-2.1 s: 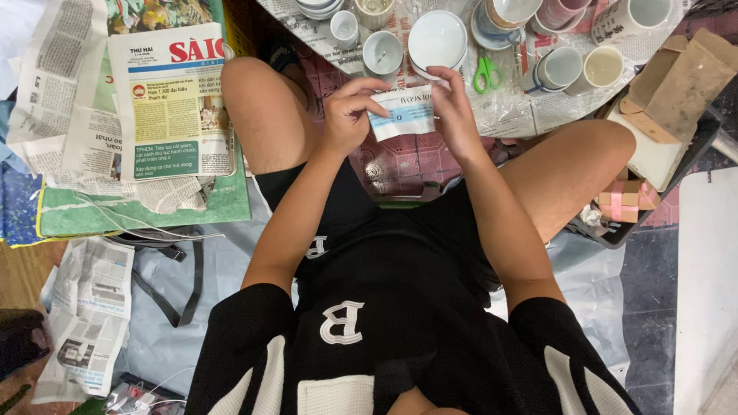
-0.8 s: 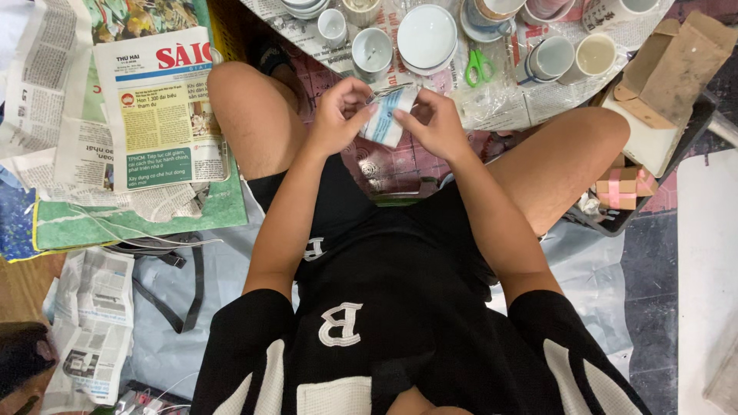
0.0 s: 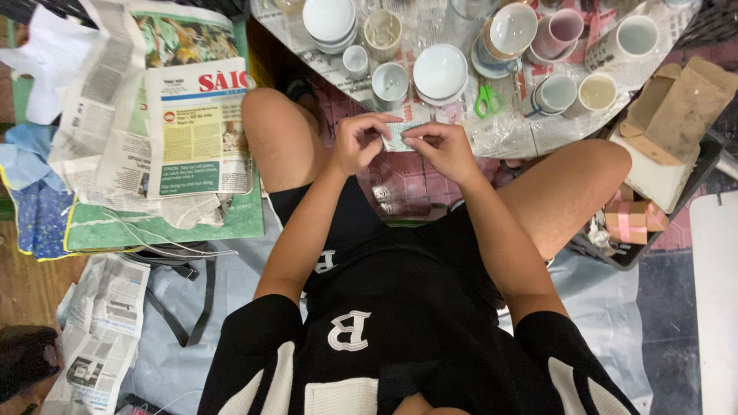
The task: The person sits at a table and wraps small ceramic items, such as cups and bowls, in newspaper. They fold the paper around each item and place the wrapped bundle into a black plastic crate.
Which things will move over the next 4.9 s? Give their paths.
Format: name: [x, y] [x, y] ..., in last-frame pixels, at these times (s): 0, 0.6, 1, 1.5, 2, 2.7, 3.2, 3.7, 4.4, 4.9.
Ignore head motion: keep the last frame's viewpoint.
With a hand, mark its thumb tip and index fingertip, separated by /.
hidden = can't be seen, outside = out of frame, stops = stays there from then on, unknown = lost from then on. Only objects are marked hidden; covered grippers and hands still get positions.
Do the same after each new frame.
small folded blue-and-white newspaper: [400, 137] [368, 120] [317, 109] hidden hidden outside hidden hidden hidden hidden
left hand: [379, 139]/[385, 140] [350, 138]/[350, 133] [301, 137]/[297, 103] outside outside outside unknown
right hand: [408, 141]/[405, 134] [383, 124]/[386, 122] [342, 110]/[346, 102] [306, 102]/[295, 70] [317, 121]/[307, 88] [327, 132]/[316, 100] [295, 160]/[275, 133] [306, 141]/[284, 119] outside outside

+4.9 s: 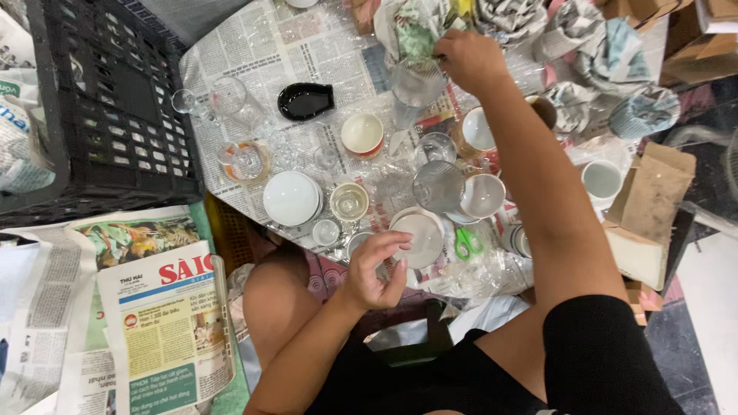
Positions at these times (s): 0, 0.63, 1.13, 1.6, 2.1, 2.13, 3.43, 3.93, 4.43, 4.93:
green-printed newspaper sheet with red headline: [413, 31] [442, 109] [402, 315] [399, 313] [390, 308] [388, 307] [405, 298] [426, 323] [430, 312] [439, 319]
left hand: [404, 258]/[395, 244] [376, 263]/[371, 226] [380, 316]/[393, 250] [360, 300]/[397, 261] [349, 275]/[392, 258] [344, 273]/[389, 253] [368, 291]/[399, 266] [400, 312]/[421, 269] [400, 278]/[421, 278] [401, 306]/[408, 293]
right hand: [440, 61]/[439, 53] [481, 159]/[471, 152] [415, 327]/[425, 292] [441, 324]/[454, 311] [443, 336]/[453, 324] [440, 343]/[452, 325] [523, 333]/[522, 319] [449, 310]/[460, 291] [459, 321]/[451, 300] [462, 317]/[462, 303]

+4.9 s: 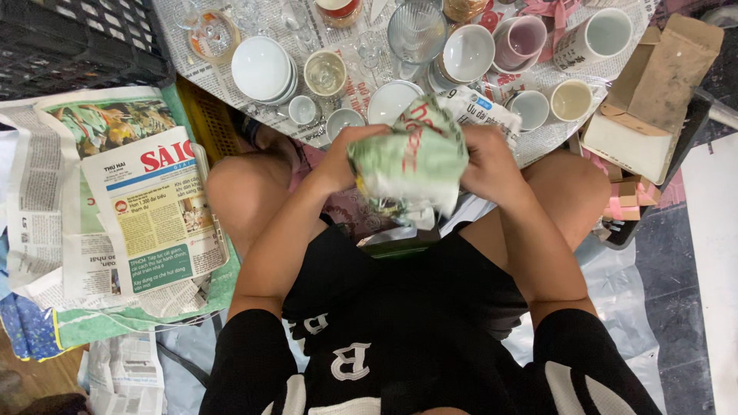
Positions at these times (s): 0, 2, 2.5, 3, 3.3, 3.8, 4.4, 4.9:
green-printed newspaper sheet with red headline: [415, 156] [263, 59] [271, 36] [370, 68] [436, 126] [374, 153] [253, 192] [249, 262]
left hand: [382, 155]/[390, 144] [211, 56]/[226, 31] [209, 41]/[222, 17] [264, 48]/[267, 17] [408, 155]/[363, 79] [296, 173]/[293, 166] [151, 183]/[140, 174] [221, 199]/[210, 181]
right hand: [439, 156]/[440, 143] outside outside [426, 88]/[420, 70] [457, 150]/[459, 124] [461, 155]/[456, 137] [381, 161]/[389, 133] [261, 229]/[284, 165]

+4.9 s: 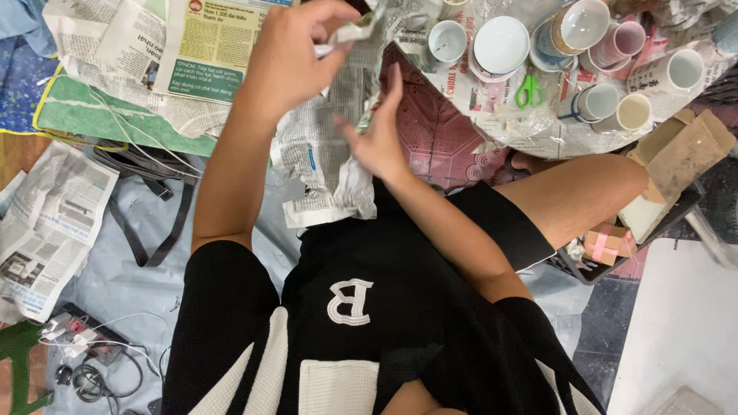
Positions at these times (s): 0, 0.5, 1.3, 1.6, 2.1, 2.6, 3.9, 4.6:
green-printed newspaper sheet with red headline: [332, 127] [358, 92] [368, 136] [360, 104] [340, 137] [338, 139] [346, 115] [343, 149]
left hand: [348, 45]/[356, 17] [288, 34]/outside [286, 100]/[294, 102] [285, 124]/[281, 108] [382, 212]/[390, 192] [339, 186]/[353, 154] [331, 167]/[339, 161] [309, 120]/[311, 129]
right hand: [338, 115]/[399, 61] [413, 101]/[404, 89] [437, 102]/[439, 103] [443, 115]/[431, 101] [422, 128]/[407, 116] [402, 134]/[400, 141] [389, 164]/[382, 161] [393, 173]/[382, 166]

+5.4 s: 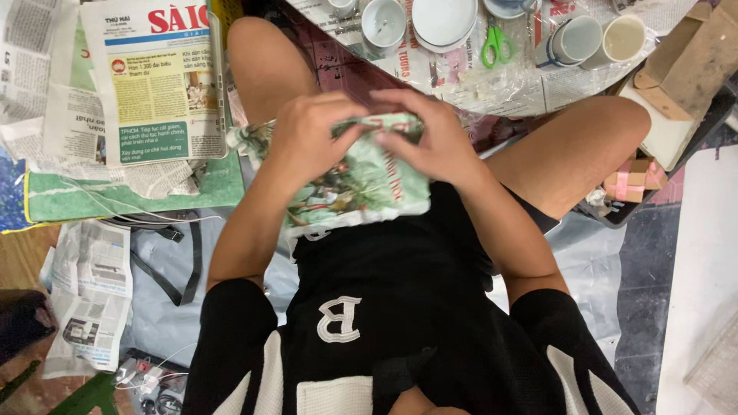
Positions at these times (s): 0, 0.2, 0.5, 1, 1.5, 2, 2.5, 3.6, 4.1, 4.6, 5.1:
green-printed newspaper sheet with red headline: [355, 173] [365, 162] [385, 159] [378, 175] [383, 179] [397, 161] [390, 107] [400, 75] [424, 111] [415, 115] [411, 104]
left hand: [366, 128]/[364, 118] [381, 114]/[368, 106] [341, 115]/[335, 113] [370, 116]/[363, 89] [389, 112]/[375, 109] [356, 124]/[348, 107] [370, 90]/[369, 74] [359, 77]/[360, 70] [349, 93]/[365, 89] [343, 106]/[362, 107] [401, 111]/[400, 92]
right hand: [381, 130]/[377, 98] [408, 96]/[406, 92] [460, 74]/[450, 73] [423, 97]/[418, 89] [425, 94]/[426, 89] [443, 80]/[441, 74] [455, 98]/[460, 85] [453, 67]/[456, 58] [466, 77]/[470, 71] [447, 89]/[465, 58] [410, 108]/[422, 73]

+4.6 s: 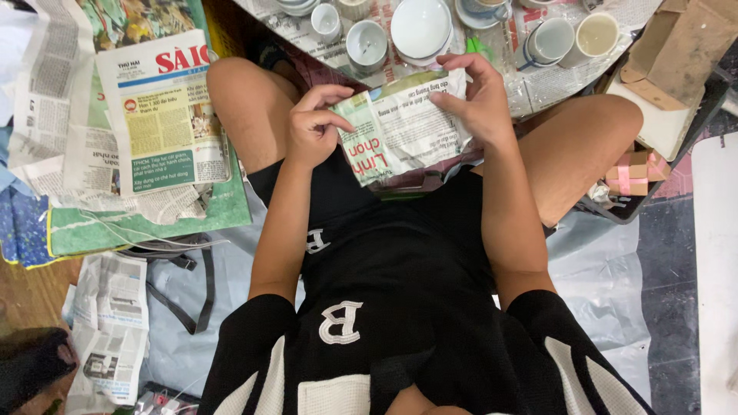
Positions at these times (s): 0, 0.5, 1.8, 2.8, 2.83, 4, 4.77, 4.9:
green-printed newspaper sheet with red headline: [404, 127] [398, 117] [416, 131] [380, 93] [380, 93] [395, 107] [413, 116] [420, 118]
left hand: [335, 124]/[352, 124] [389, 124]/[387, 106] [369, 119]/[346, 120] [367, 91]/[370, 83] [366, 91]/[370, 83] [362, 108]/[377, 101] [382, 102]/[385, 97] [387, 110]/[390, 107]
right hand: [432, 99]/[446, 68] [397, 120]/[405, 87] [451, 78]/[452, 68] [402, 110]/[399, 89] [402, 111]/[398, 92] [404, 104]/[413, 69] [439, 72]/[435, 66] [442, 74]/[439, 69]

